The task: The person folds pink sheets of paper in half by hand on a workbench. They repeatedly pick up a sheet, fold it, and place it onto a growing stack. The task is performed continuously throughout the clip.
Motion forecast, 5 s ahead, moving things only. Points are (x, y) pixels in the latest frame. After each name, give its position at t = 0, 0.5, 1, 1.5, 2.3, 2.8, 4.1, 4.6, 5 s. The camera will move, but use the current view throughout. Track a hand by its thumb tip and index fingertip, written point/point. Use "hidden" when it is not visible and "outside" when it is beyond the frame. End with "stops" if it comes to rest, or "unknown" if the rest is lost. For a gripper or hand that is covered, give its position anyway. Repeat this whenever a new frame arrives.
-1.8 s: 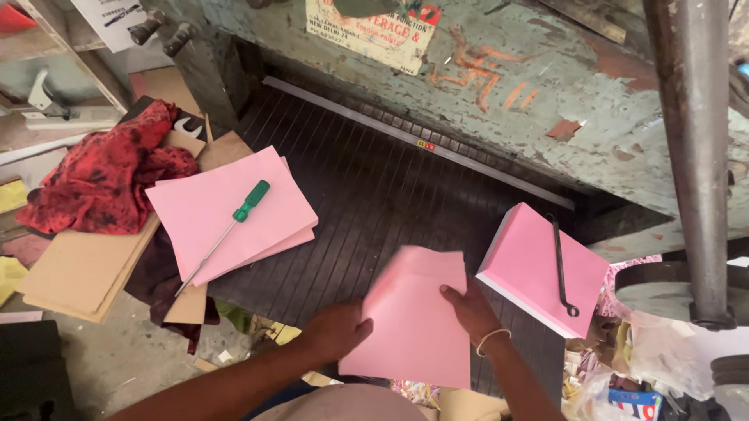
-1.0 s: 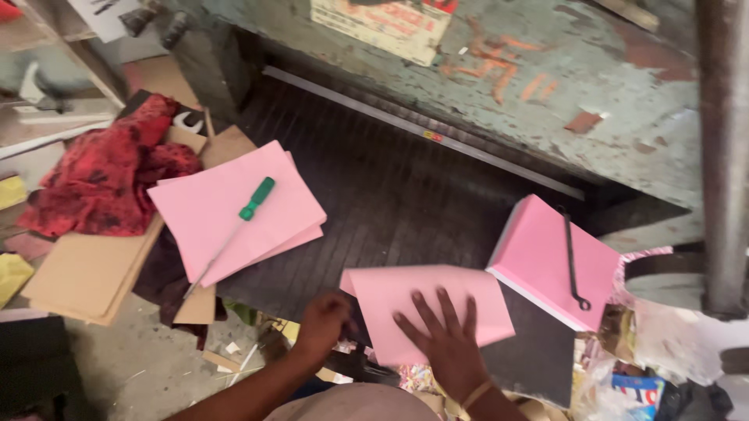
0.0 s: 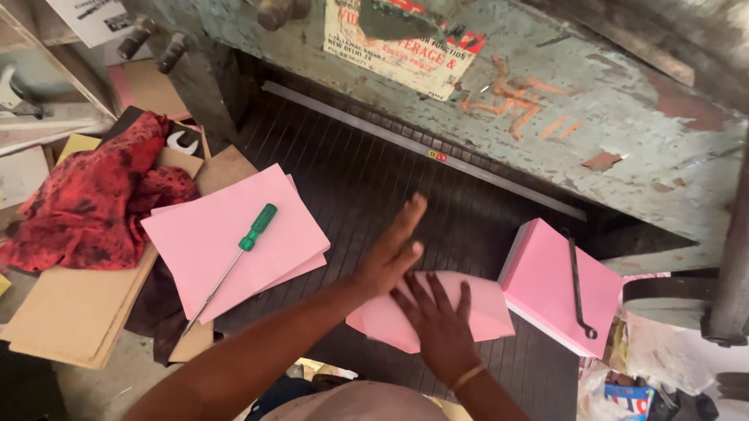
stack of pink paper sheets: (433, 311) (416, 295) (413, 298) (430, 303) (436, 293) (416, 324) (433, 370) (435, 352) (433, 332)
left hand: (416, 247)/(417, 205) (418, 213)/(425, 179) (344, 232)/(374, 253) (384, 303)/(381, 261) (411, 299)/(386, 281) (388, 332)/(380, 331) (356, 306)/(355, 296) (414, 303)/(426, 259) (424, 270)/(440, 233)
right hand: (419, 327)/(394, 286) (404, 248)/(413, 229) (461, 265)/(451, 249) (477, 321)/(496, 282) (478, 309)/(480, 293) (441, 295)/(437, 296) (397, 402)/(394, 366) (420, 364)/(398, 321) (413, 312)/(410, 279)

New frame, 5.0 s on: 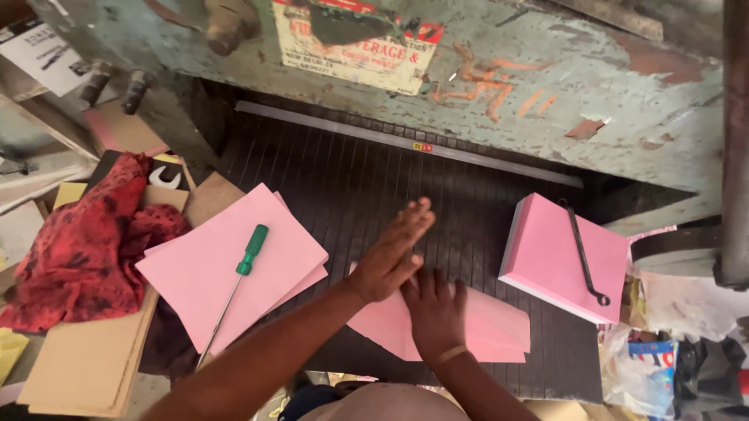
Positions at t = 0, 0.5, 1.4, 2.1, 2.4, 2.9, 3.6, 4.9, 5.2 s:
stack of pink paper sheets: (439, 322) (427, 312) (451, 305) (435, 282) (426, 327) (420, 324) (424, 314) (432, 325) (422, 307)
left hand: (418, 262)/(427, 222) (427, 242)/(440, 208) (418, 311)/(400, 261) (412, 290)/(387, 276) (384, 353)/(378, 361) (382, 343)/(382, 350) (430, 348)/(428, 360) (424, 279)/(430, 236) (421, 245)/(428, 205)
right hand: (417, 304)/(408, 272) (414, 266)/(415, 262) (488, 310)/(505, 267) (440, 309)/(443, 295) (462, 314)/(463, 289) (456, 302)/(458, 289) (436, 320)/(405, 287) (427, 339)/(398, 307) (418, 299)/(396, 270)

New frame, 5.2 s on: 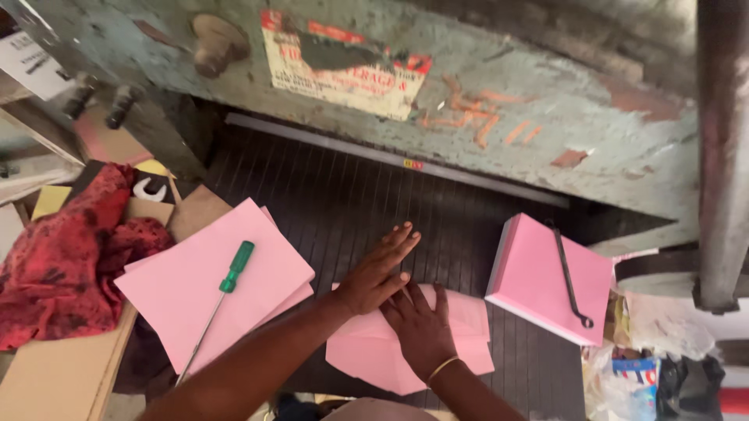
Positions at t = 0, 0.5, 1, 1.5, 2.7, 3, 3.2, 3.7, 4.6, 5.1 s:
stack of pink paper sheets: (410, 336) (397, 340) (429, 307) (412, 339) (413, 309) (411, 305) (420, 297) (220, 301) (220, 313) (229, 291)
stack of pink paper sheets: (215, 283) (215, 283) (215, 283) (215, 283) (215, 283) (215, 283) (215, 283) (221, 294) (230, 313) (237, 289)
green-handled screwdriver: (222, 296) (222, 296) (222, 296) (222, 296) (230, 304) (218, 307) (180, 335) outside (543, 261) (549, 275)
left hand: (410, 273)/(418, 232) (400, 262)/(405, 244) (378, 327)/(371, 300) (355, 354)/(371, 318) (246, 337)/(227, 322) (214, 333)/(201, 336) (178, 362)/(172, 366) outside (164, 369)/(142, 368) (168, 323)/(184, 322)
right hand: (406, 326)/(385, 295) (394, 290)/(386, 282) (471, 325)/(471, 292) (466, 348)/(463, 314) (454, 339)/(451, 323) (451, 325)/(454, 307) (469, 316)/(453, 295) (275, 296)/(273, 285) (524, 274)/(551, 250) (514, 277)/(538, 265)

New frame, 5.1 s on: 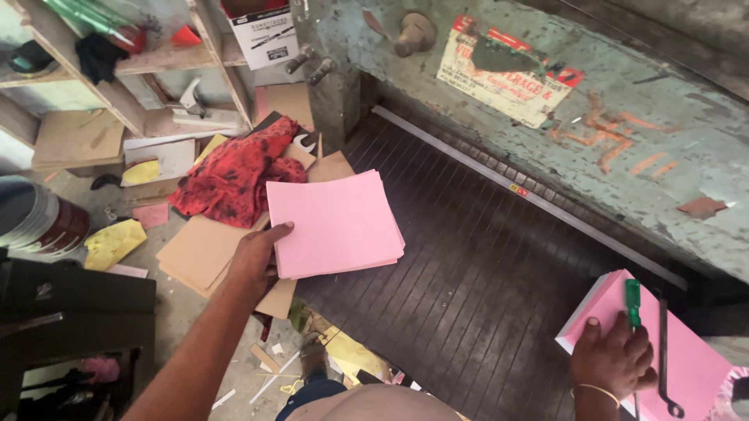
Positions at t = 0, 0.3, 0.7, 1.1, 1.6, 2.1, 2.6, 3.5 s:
stack of pink paper sheets: (334, 225) (342, 231) (382, 273) (451, 309) (450, 307) (423, 309) (451, 308) (463, 314)
stack of pink paper sheets: (337, 229) (345, 235) (385, 277) (449, 309) (448, 307) (422, 309) (452, 307) (463, 312)
green-handled screwdriver: (634, 324) (638, 339) stops
left hand: (288, 227)/(294, 236) (313, 246)/(305, 232) (337, 288)/(343, 269) (400, 333)/(386, 268) (392, 315)/(392, 268) (385, 324)/(390, 288) (405, 293)/(400, 251) (414, 335)/(408, 286)
right hand: (590, 321)/(623, 320) (582, 323)/(617, 318) (504, 300)/(454, 304) (482, 343)/(483, 316) (493, 340)/(517, 298) (455, 334)/(457, 260) (488, 295)/(489, 264) (460, 350)/(468, 334)

